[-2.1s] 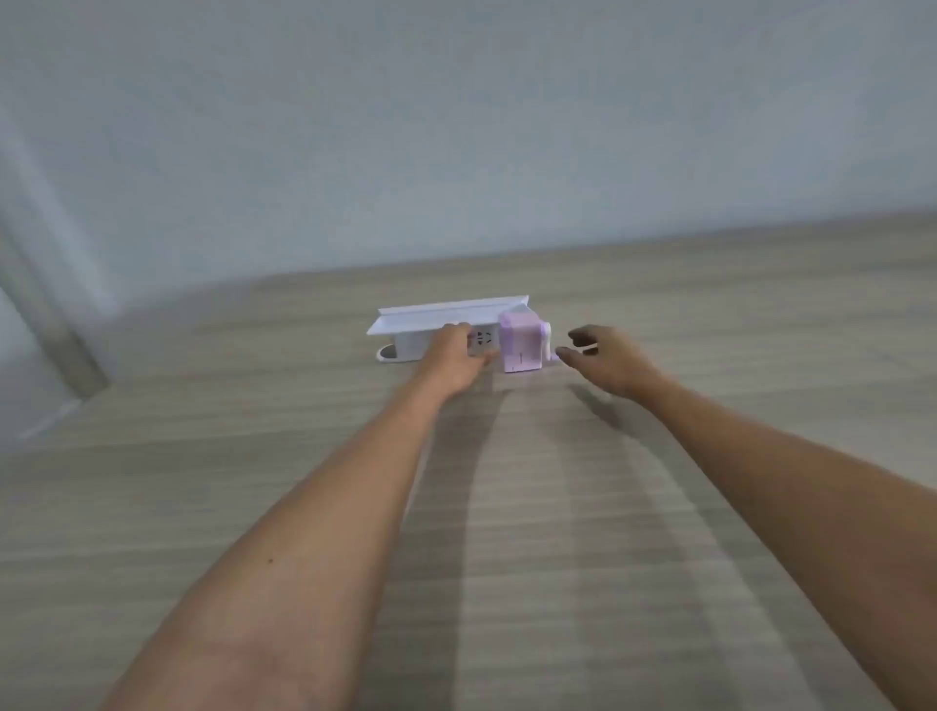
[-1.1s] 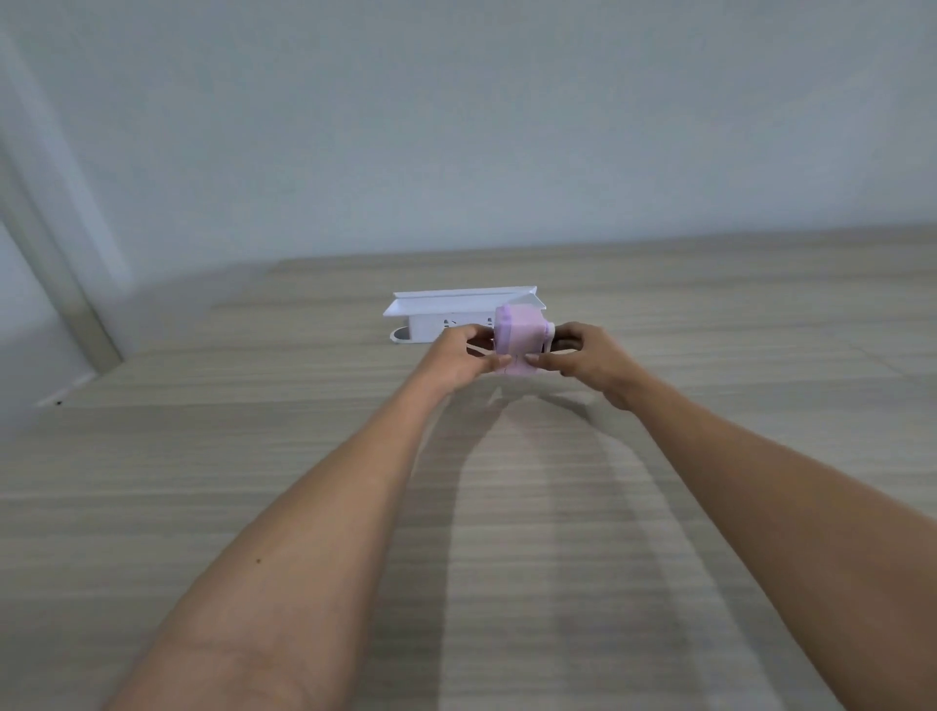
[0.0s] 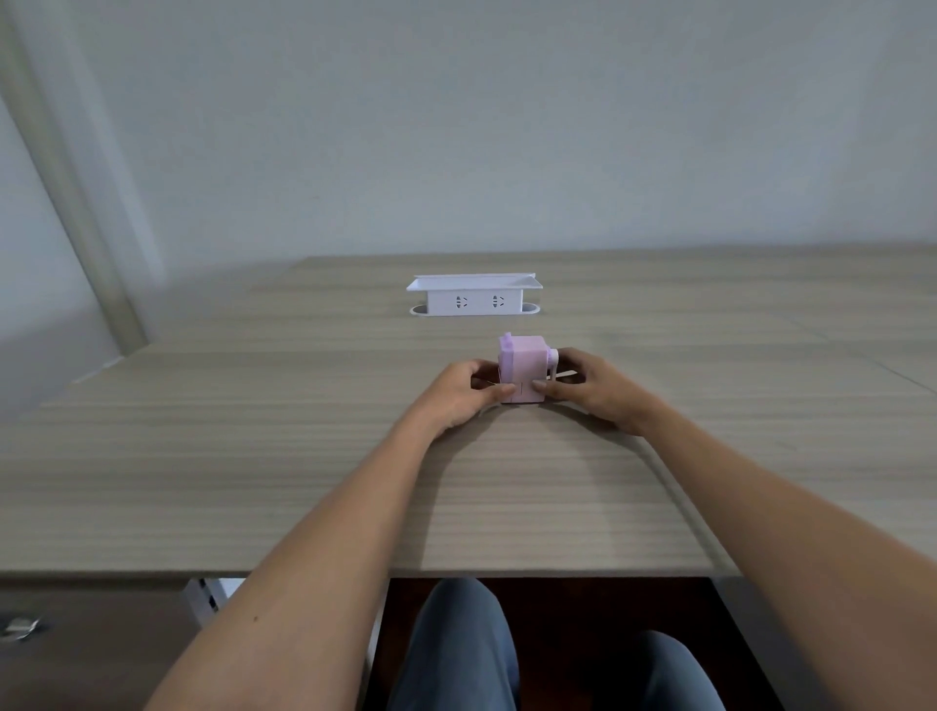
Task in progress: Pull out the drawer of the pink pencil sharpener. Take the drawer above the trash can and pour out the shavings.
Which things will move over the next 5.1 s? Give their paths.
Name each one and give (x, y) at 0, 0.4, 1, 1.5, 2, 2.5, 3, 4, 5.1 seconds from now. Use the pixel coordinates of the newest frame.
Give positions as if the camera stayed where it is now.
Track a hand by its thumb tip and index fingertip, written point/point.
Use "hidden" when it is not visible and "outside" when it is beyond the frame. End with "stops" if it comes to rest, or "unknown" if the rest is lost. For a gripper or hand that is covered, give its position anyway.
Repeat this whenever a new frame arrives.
translucent pink shavings drawer: (518, 391) (516, 392) (479, 385) (476, 324) (635, 288) outside outside outside outside
left hand: (513, 388)/(508, 375) (511, 388)/(503, 376) (469, 391)/(468, 377) (464, 332)/(463, 319) (627, 295)/(619, 281) outside/(924, 337) outside outside outside
right hand: (537, 387)/(536, 366) (535, 387)/(535, 366) (537, 390)/(539, 369) (546, 306)/(550, 290) (658, 299)/(653, 276) outside outside outside outside

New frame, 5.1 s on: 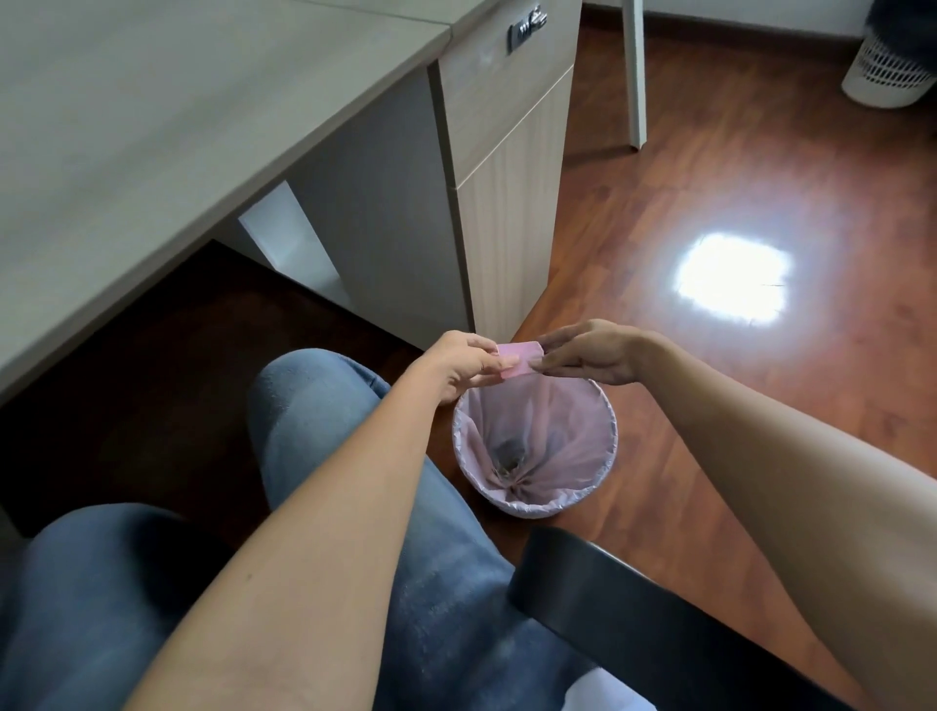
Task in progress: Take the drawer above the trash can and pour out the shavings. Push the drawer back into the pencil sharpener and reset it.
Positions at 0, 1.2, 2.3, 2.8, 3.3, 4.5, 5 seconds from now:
translucent pink shavings drawer: (520, 359) outside outside outside outside outside outside
left hand: (512, 370)/(501, 360) outside outside outside outside outside outside
right hand: (539, 367)/(532, 354) outside outside outside outside outside outside

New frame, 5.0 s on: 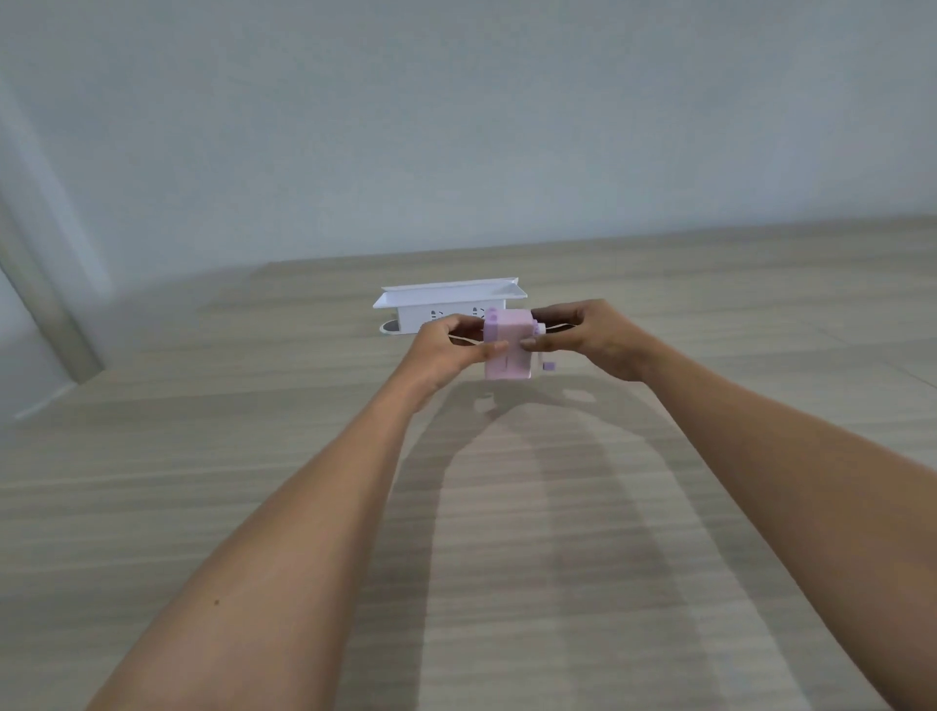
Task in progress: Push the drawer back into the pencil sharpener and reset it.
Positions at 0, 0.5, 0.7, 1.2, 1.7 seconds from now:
pink pencil sharpener: (511, 343) (509, 321) (510, 319) (509, 316) (512, 311)
translucent pink shavings drawer: (502, 365) (503, 339) (504, 335) (503, 333) (506, 328)
left hand: (504, 348)/(490, 328) (505, 323)/(492, 312) (506, 320)/(493, 307) (507, 319)/(488, 309) (464, 326)/(444, 322)
right hand: (531, 350)/(522, 321) (525, 323)/(519, 301) (524, 321)/(521, 300) (524, 322)/(537, 303) (550, 318)/(559, 307)

